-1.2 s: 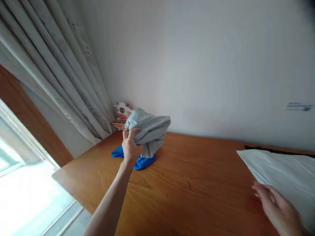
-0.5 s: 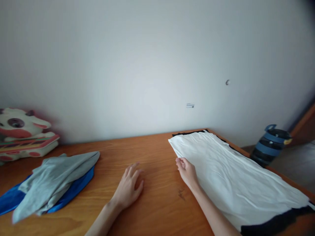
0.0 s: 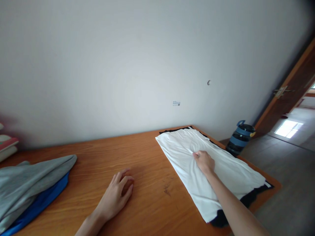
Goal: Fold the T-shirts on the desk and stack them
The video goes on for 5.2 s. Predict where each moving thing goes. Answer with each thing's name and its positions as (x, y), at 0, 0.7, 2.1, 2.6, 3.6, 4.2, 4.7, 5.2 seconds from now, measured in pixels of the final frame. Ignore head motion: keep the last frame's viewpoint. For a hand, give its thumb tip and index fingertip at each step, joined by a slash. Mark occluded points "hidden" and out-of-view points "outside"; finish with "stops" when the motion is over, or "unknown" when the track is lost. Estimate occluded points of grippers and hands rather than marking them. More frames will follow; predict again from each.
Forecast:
white T-shirt: (207, 167) (189, 162) hidden (18, 192) (24, 183) stops
black T-shirt: hidden (177, 157) (177, 157) (177, 157) (177, 157) (204, 170) (162, 156) (109, 194)
left hand: (130, 185)/(133, 182) (129, 191)/(115, 165) unknown
right hand: (195, 154)/(196, 156) (146, 134)/(147, 139) (163, 157)/(165, 157) (163, 159)/(165, 159) (196, 153)/(198, 152) (201, 148)/(201, 151) (136, 115)/(135, 121) (146, 139)/(149, 142)

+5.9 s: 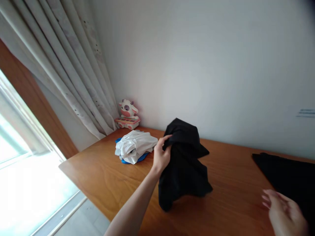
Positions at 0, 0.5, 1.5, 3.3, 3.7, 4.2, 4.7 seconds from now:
black T-shirt: (183, 164) (140, 153) (153, 136) stops
black garment with white stripe: (293, 180) (293, 180) (293, 180) (216, 183) (204, 192) (151, 136) (136, 155)
left hand: (170, 144)/(171, 136) (138, 142)/(133, 133) (198, 177)/(198, 173) unknown

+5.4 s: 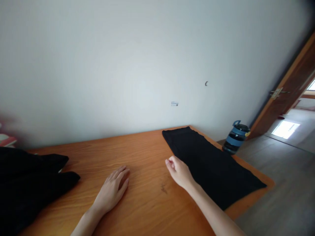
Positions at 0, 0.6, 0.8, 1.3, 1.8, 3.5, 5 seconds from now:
black T-shirt with small print: (209, 165) (207, 164) (208, 165) (176, 152) (141, 189) (123, 184) (0, 201)
left hand: (126, 179)/(129, 171) (127, 180)/(129, 174) (127, 180)/(129, 174) (124, 176)/(122, 165) (129, 190)/(123, 163) (130, 193)/(119, 163) (117, 185)/(118, 173)
right hand: (167, 161)/(169, 165) (200, 157)/(199, 161) (202, 156)/(200, 160) (183, 124)/(180, 131) (162, 148)/(162, 150) (139, 165)/(139, 158) (142, 169)/(142, 164)

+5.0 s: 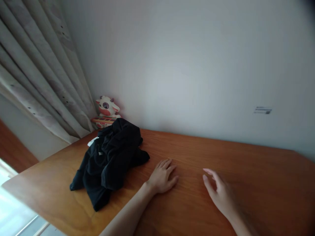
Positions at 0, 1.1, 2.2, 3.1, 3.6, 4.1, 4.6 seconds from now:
left hand: (177, 178)/(177, 167) (162, 161)/(149, 165) (152, 161)/(149, 165) (162, 163)/(150, 168) (156, 154)/(156, 156) (158, 154)/(154, 166) (152, 149)/(151, 147)
right hand: (204, 177)/(204, 171) (212, 172)/(224, 188) (215, 173)/(233, 191) (213, 177)/(231, 190) (215, 171)/(221, 173) (217, 170)/(215, 173) (217, 170)/(216, 179)

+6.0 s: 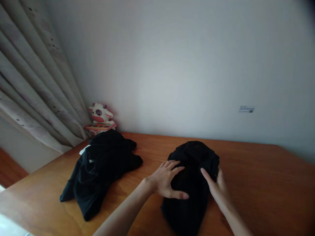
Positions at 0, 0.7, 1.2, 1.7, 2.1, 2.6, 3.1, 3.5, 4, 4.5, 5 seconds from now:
black T-shirt with small print: (191, 180) (182, 176) (187, 175) (169, 171) (171, 180) (174, 178) (169, 176) (168, 178) (175, 166) (177, 165) (178, 172)
left hand: (185, 199)/(185, 167) (159, 165)/(173, 165) (170, 177)/(171, 170) (147, 154)/(149, 155) (150, 158)/(151, 157) (155, 159)/(152, 156) (146, 155)/(147, 155) (155, 186)/(157, 173) (164, 181)/(165, 174) (156, 162)/(158, 161) (163, 183)/(164, 176)

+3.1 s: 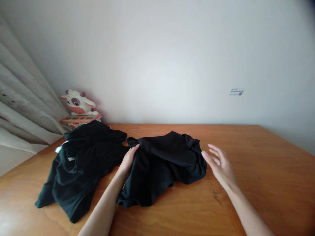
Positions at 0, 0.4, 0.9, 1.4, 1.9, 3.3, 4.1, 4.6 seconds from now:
black T-shirt with small print: (162, 163) (162, 165) (168, 153) (170, 152) (172, 158) (180, 170) (175, 189) (178, 183)
left hand: (137, 145)/(138, 145) (149, 177)/(150, 163) (158, 170)/(159, 162) (149, 151)/(151, 150) (157, 171)/(157, 164) (106, 180)/(118, 173) (142, 161)/(144, 157) (158, 160)/(162, 158)
right hand: (203, 152)/(206, 147) (189, 168)/(192, 166) (186, 167)/(186, 161) (189, 161)/(187, 163) (201, 155)/(202, 155) (250, 185)/(241, 177) (211, 167)/(209, 164) (197, 157)/(197, 158)

